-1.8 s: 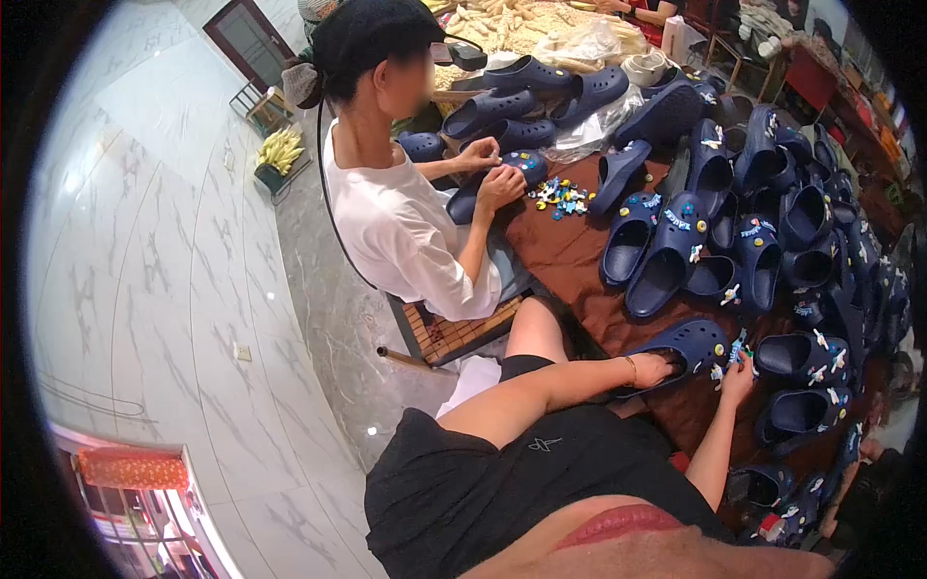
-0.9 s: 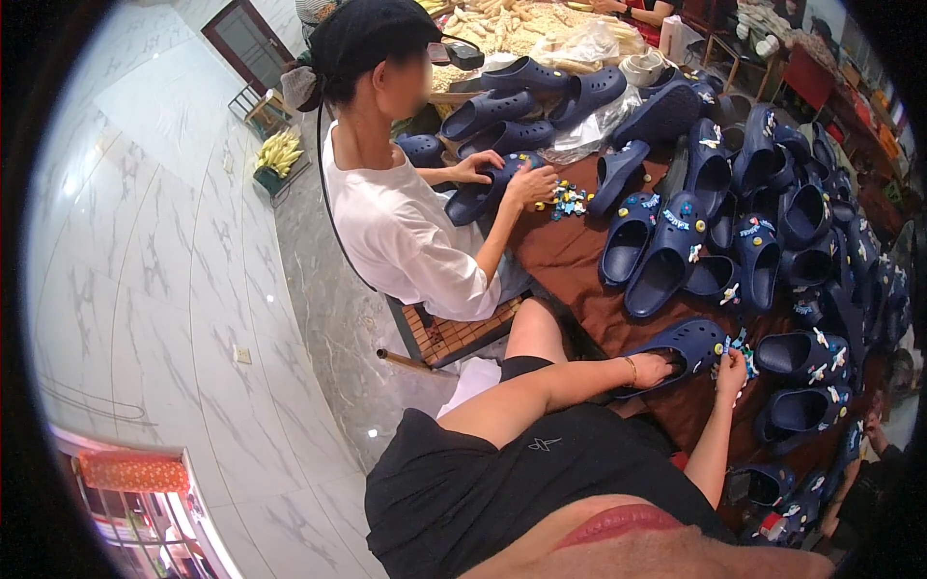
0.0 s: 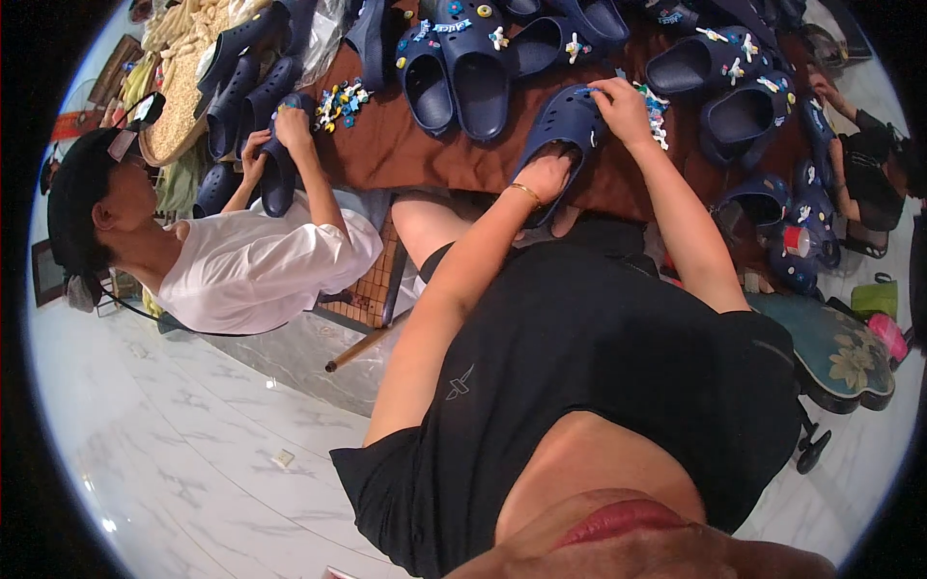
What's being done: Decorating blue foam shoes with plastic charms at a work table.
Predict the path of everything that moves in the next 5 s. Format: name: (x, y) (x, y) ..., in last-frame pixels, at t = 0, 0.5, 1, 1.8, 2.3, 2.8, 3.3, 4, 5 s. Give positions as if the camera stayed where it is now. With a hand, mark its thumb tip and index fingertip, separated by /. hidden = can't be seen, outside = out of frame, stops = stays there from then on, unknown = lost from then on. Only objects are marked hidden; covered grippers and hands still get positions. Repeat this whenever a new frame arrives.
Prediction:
blue and white lettering charm: (585, 91) (554, 92) (574, 98) (574, 98) (569, 93) hidden hidden hidden (571, 97)
right hand: (597, 94)/(596, 87) (573, 102)/(566, 95) (600, 102)/(592, 93) (638, 108)/(641, 105) (641, 95)/(645, 92) (558, 104)/(558, 99) (556, 108)/(556, 94) (559, 90)/(565, 86) (626, 127)/(632, 116)

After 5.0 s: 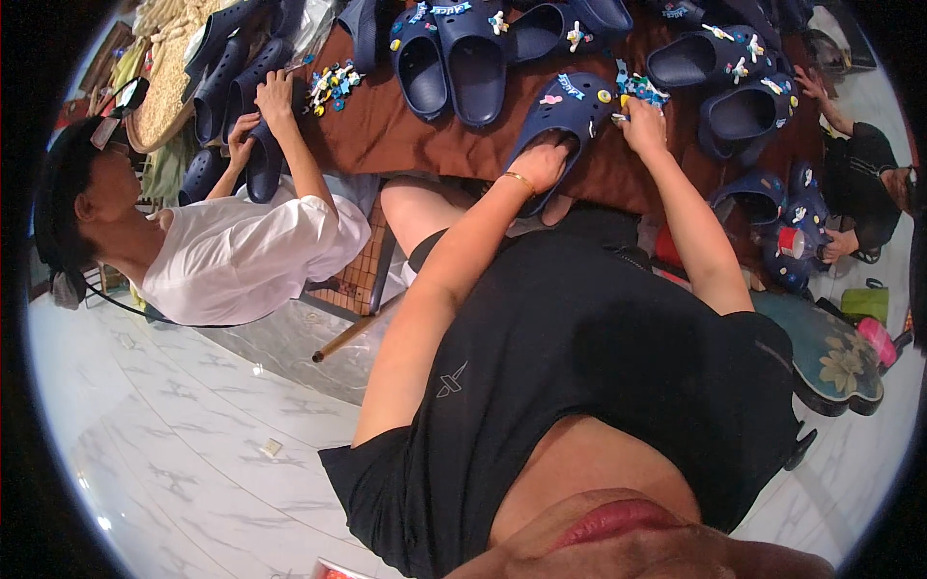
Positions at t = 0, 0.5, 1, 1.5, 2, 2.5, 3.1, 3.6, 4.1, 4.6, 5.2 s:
white airplane charm: (621, 119) (558, 103) (545, 115) (544, 111) (543, 104) (543, 111) (545, 117) (539, 113) (543, 113) hidden hidden
right hand: (624, 120)/(632, 109) (561, 102)/(556, 97) (550, 113)/(547, 105) (553, 105)/(550, 99) (544, 105)/(552, 100) (548, 109)/(552, 106) (566, 133)/(559, 119) (554, 120)/(551, 115) (561, 125)/(552, 107) stops

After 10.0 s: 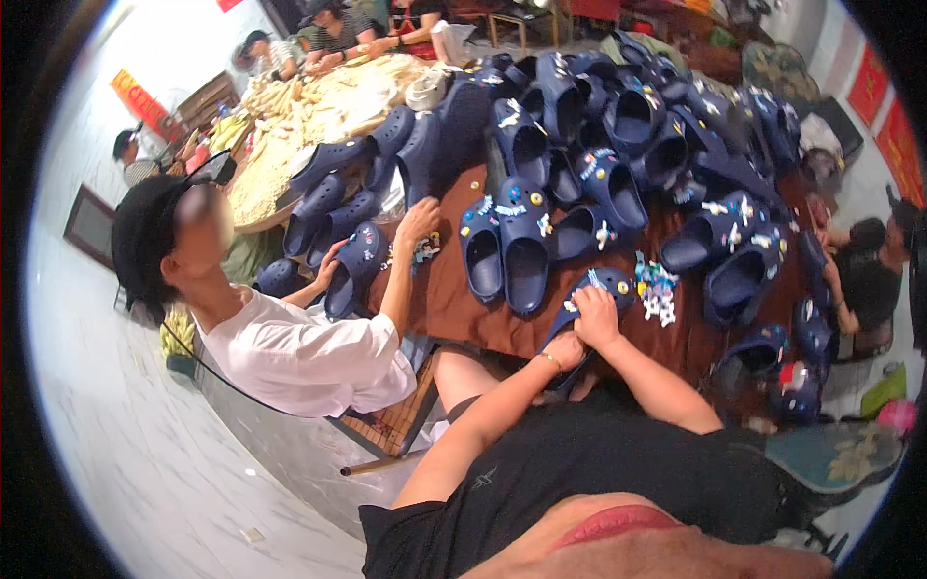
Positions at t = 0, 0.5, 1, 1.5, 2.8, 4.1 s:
navy blue foam clog: (587, 307) (585, 297) (639, 240) (684, 189) stops
pair of navy clogs with charms: (508, 245) (508, 245) (508, 245) (508, 245) (502, 241) (601, 219)
left hand: (587, 347)/(586, 344) (588, 356)/(597, 347) (555, 353)/(562, 334) (547, 359)/(549, 337) (507, 253)/(486, 246) (566, 244)/(578, 216)
right hand: (584, 314)/(579, 302) (592, 298)/(591, 295) (707, 155)/(712, 142) (634, 265)/(636, 258) (586, 307)/(587, 299) (581, 308)/(584, 302)

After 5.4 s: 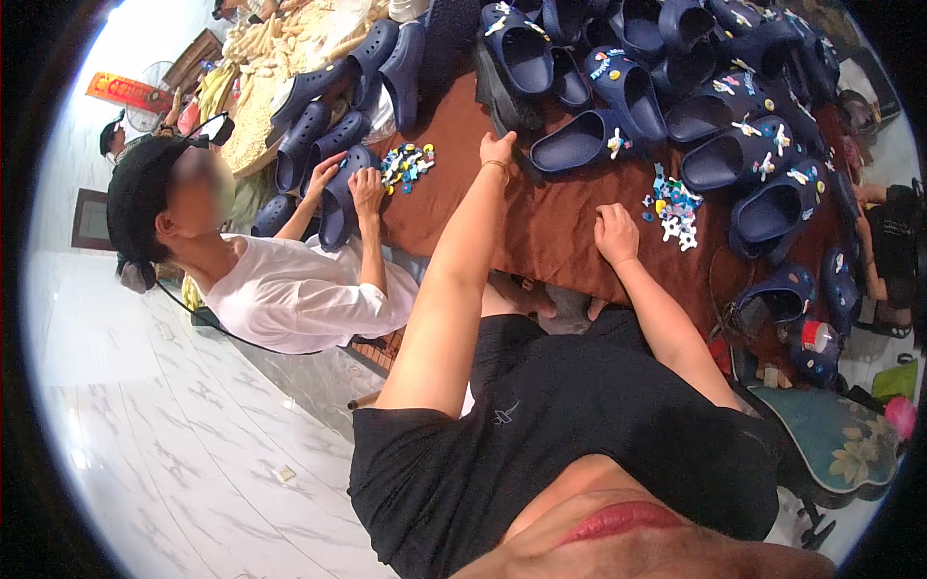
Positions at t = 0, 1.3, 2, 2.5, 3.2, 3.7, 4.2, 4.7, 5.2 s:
black foam clog: (505, 98) (512, 184) (539, 218) (568, 220) (575, 217) (544, 214) (573, 223) (571, 210) (572, 212)
white and blue airplane charm: hidden (496, 152) (541, 182) (587, 181) (595, 176) (560, 171) (603, 180) hidden hidden
small round red charm: hidden (511, 150) (558, 195) (597, 198) (603, 194) stops
small blue cartoon charm: hidden (495, 183) (523, 223) (557, 209) (561, 198) (535, 194) (570, 202) (558, 195) (560, 194)
left hand: (518, 131)/(496, 131) (563, 222)/(548, 199) (574, 283)/(560, 252) (581, 249)/(574, 247) (586, 239)/(577, 234) (559, 236)/(558, 235) (590, 244)/(588, 237) (582, 234)/(575, 233) (585, 234)/(578, 233)
right hand: (603, 220)/(603, 212) (602, 209)/(603, 201) (565, 213)/(573, 209) (599, 217)/(604, 218) (635, 210)/(624, 206) (572, 164)/(570, 156) (591, 181)/(603, 174) (605, 174)/(609, 168) (611, 177)/(611, 169)

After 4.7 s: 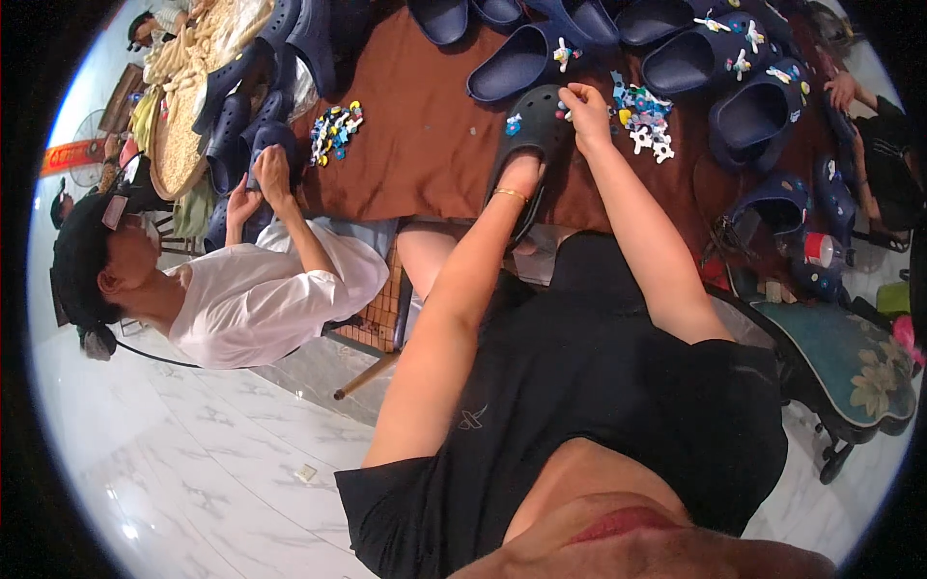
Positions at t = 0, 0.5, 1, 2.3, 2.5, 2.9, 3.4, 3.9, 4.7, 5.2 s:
white and blue airplane charm: hidden hidden hidden (588, 126) (613, 113) hidden hidden hidden hidden hidden
right hand: (562, 95)/(566, 89) (569, 98)/(568, 89) (555, 109)/(562, 99) (607, 105)/(599, 103) (630, 93)/(620, 90) (578, 82)/(576, 76) (505, 134)/(504, 131) (509, 122)/(507, 122) (571, 63)/(558, 50) (554, 60)/(552, 52)

